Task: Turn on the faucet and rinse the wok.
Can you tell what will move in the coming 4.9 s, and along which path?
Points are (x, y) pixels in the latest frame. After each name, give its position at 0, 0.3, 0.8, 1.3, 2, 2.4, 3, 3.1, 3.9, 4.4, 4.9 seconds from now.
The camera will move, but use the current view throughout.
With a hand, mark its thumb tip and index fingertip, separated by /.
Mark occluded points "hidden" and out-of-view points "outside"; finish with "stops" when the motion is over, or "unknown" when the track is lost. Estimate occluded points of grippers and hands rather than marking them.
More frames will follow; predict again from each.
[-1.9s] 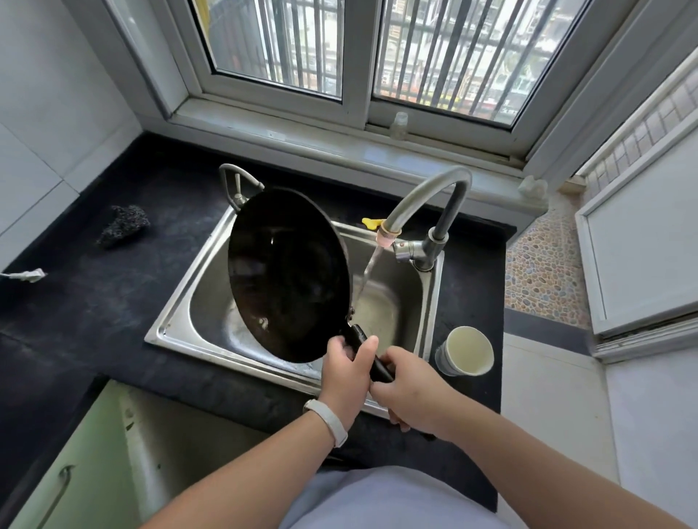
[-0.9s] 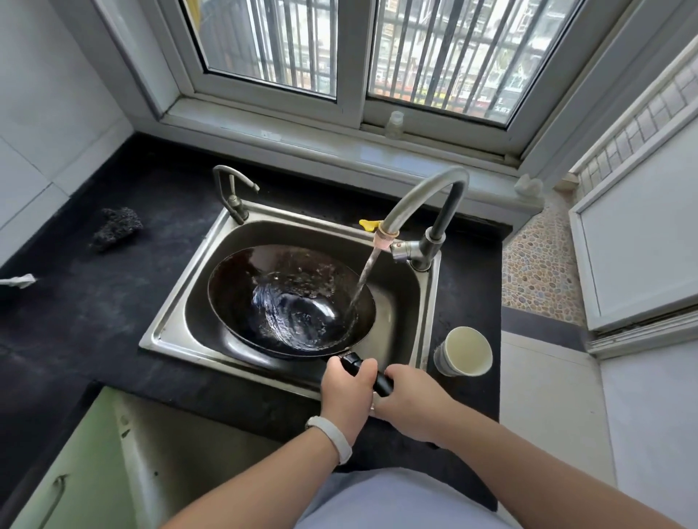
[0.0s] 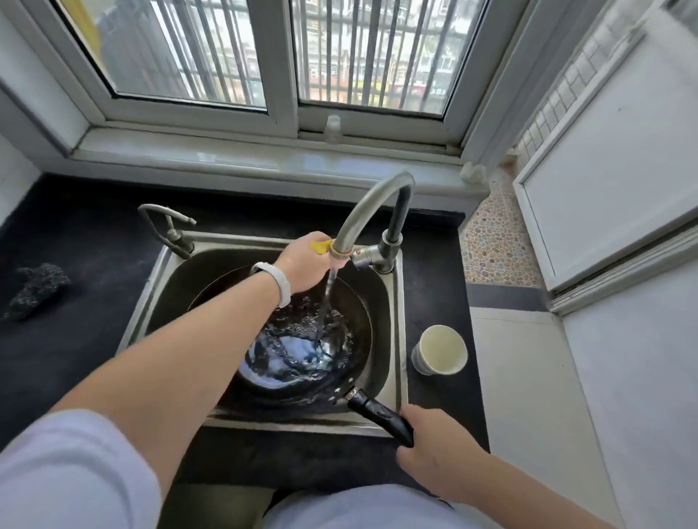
dark wok with black handle: (292, 340) (301, 335) (305, 334) (306, 341) (289, 348) (308, 357) (319, 347) (318, 348) (294, 359) (262, 345) (238, 344)
left hand: (341, 251)/(337, 256) (345, 261)/(341, 248) (346, 246)/(356, 250) (334, 253)/(339, 262) (371, 425)/(387, 428) (313, 258)/(324, 252) (344, 253)/(348, 235) (345, 251)/(349, 234) (353, 426)/(358, 447) (358, 399)/(350, 410) (345, 388)/(333, 403)
right hand: (400, 447)/(402, 442) (407, 443)/(406, 435) (410, 436)/(415, 428) (415, 443)/(415, 438) (419, 441)/(417, 438) (420, 446)/(419, 442) (414, 447)/(413, 439) (412, 445)/(412, 438) (413, 449)/(417, 447) (381, 451)/(378, 452) (362, 453)/(361, 449)

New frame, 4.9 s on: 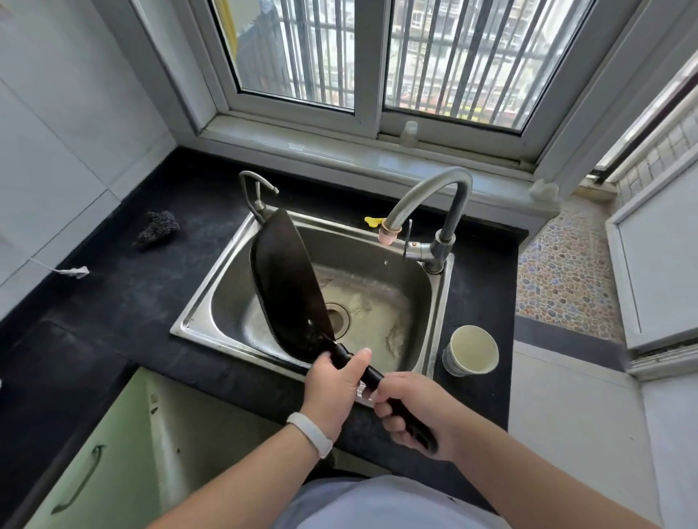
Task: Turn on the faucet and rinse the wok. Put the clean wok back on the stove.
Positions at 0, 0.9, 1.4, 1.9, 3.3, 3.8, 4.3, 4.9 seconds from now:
dark wok with black handle: (290, 288) (246, 291) (208, 313) (157, 330) hidden hidden hidden hidden
left hand: (370, 349)/(357, 364) (348, 352)/(346, 356) (319, 348)/(316, 355) (293, 356)/(288, 363) unknown
right hand: (373, 404)/(372, 400) (356, 388)/(364, 386) (321, 376)/(336, 371) (306, 386)/(316, 386) unknown

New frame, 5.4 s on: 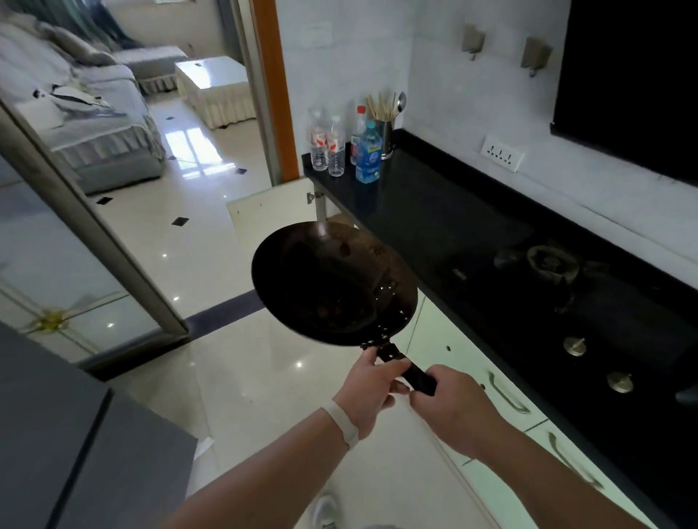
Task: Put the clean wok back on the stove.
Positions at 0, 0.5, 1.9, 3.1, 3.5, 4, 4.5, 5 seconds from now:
dark wok with black handle: (334, 284) (336, 204) (446, 164) (449, 173) (445, 170) (441, 166) (442, 170) (445, 176)
left hand: (408, 366)/(403, 357) (388, 274)/(387, 270) (437, 207)/(442, 206) (408, 202)/(415, 209) (396, 189)/(403, 192) (384, 172)/(396, 174) (384, 174)/(396, 173) (388, 170)/(399, 169)
right hand: (415, 391)/(426, 400) (386, 287)/(394, 293) (428, 209)/(432, 214) (393, 194)/(396, 206) (385, 184)/(389, 192) (378, 170)/(390, 174) (399, 177)/(410, 176) (407, 185)/(414, 185)

